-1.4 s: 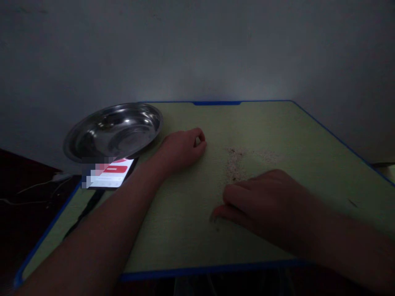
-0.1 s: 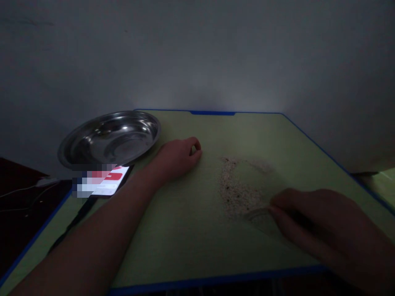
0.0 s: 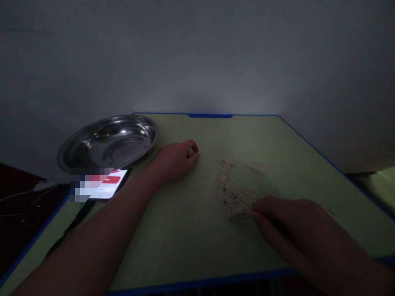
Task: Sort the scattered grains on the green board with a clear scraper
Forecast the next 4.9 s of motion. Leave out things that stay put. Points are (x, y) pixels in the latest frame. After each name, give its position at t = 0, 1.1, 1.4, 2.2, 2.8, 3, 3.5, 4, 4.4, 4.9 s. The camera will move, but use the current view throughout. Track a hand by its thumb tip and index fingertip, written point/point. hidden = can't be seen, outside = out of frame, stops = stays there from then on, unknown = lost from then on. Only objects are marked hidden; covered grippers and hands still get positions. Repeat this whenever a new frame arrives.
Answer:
clear plastic protractor scraper: (246, 223) (239, 176) (230, 178) (234, 203) (249, 183) (250, 189) (256, 195) (255, 200) (260, 209) (260, 213)
pile of pale grains with dark specks: (235, 193) (235, 180) (230, 183) (231, 168) (240, 181) (240, 178) (244, 179) stops
right hand: (253, 214)/(258, 232) (236, 165)/(235, 171) (231, 167)/(234, 175) (244, 189)/(238, 201) (249, 176)/(246, 184) (253, 182)/(248, 189) (260, 189)/(255, 197) (260, 194)/(259, 203) (266, 209)/(266, 219) (264, 207)/(262, 218)

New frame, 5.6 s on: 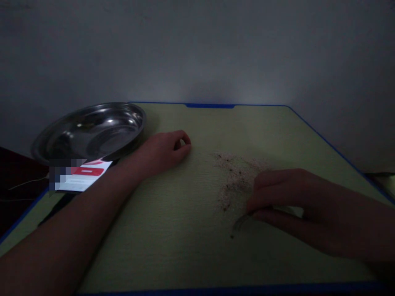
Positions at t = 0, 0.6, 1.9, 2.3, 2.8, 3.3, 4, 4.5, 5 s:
clear plastic protractor scraper: (251, 224) (250, 241) (249, 215) (245, 194) (244, 200) (245, 216) (238, 224) (237, 225) (234, 246)
right hand: (255, 216)/(248, 228) (256, 238)/(240, 244) (247, 208)/(246, 217) (248, 189)/(245, 198) (244, 195)/(236, 204) (247, 210)/(240, 218) (240, 218)/(237, 231) (241, 221)/(238, 232) (235, 243)/(228, 249)

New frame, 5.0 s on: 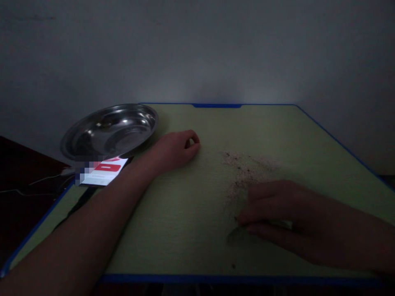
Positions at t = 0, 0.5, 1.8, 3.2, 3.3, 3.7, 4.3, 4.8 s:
clear plastic protractor scraper: (247, 236) (256, 254) (257, 213) (265, 265) (271, 251) (270, 161) (268, 166) (274, 174)
pile of pale grains with dark specks: (246, 174) (246, 174) (246, 174) (246, 174) (246, 174) (246, 174) (252, 178) (251, 180)
right hand: (248, 233)/(240, 239) (259, 250)/(249, 257) (260, 208)/(257, 215) (262, 254)/(256, 256) (266, 236)/(261, 239) (265, 151)/(265, 158) (255, 154)/(256, 162) (259, 162)/(264, 171)

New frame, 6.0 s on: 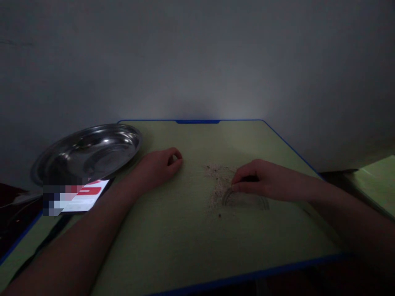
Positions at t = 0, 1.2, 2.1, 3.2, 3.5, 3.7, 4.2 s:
clear plastic protractor scraper: (245, 199) (241, 244) (239, 232) (250, 220) (253, 227) (254, 237) (255, 239)
right hand: (232, 188)/(234, 196) (242, 239)/(240, 250) (238, 226)/(239, 236) (250, 213)/(252, 222) (254, 223)/(252, 230) (255, 229)/(254, 239) (257, 232)/(261, 243)

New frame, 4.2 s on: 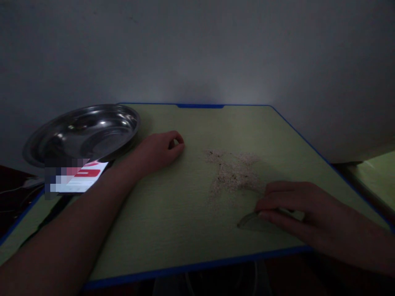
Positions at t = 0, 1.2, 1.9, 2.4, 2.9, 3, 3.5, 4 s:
clear plastic protractor scraper: (258, 223) (250, 233) (252, 228) (249, 246) (218, 222) (213, 227) (209, 246) (216, 254)
right hand: (260, 216)/(263, 227) (256, 231)/(249, 237) (256, 222)/(251, 231) (259, 239)/(249, 243) (220, 218)/(223, 229) (216, 221)/(220, 232) (217, 247)/(212, 258) (230, 245)/(229, 263)

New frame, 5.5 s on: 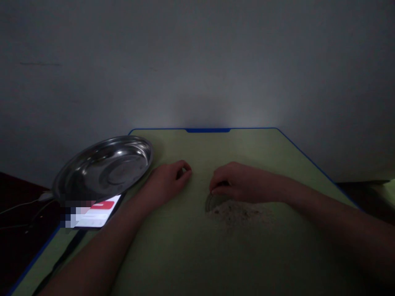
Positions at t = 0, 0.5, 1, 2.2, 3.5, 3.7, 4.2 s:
clear plastic protractor scraper: (219, 203) (220, 231) (268, 212) (144, 262) (198, 264) (201, 274) outside
pile of pale grains with dark specks: (238, 215) (227, 236) (242, 221) stops
left hand: (191, 172)/(190, 175) (189, 173)/(190, 174) (194, 166)/(192, 171) (139, 280)/(130, 285) (185, 269)/(195, 239) (190, 280)/(198, 246) outside/(213, 267)
right hand: (215, 192)/(213, 199) (223, 217)/(228, 230) (278, 199)/(274, 203) (268, 165)/(259, 161) (263, 165)/(259, 165) stops

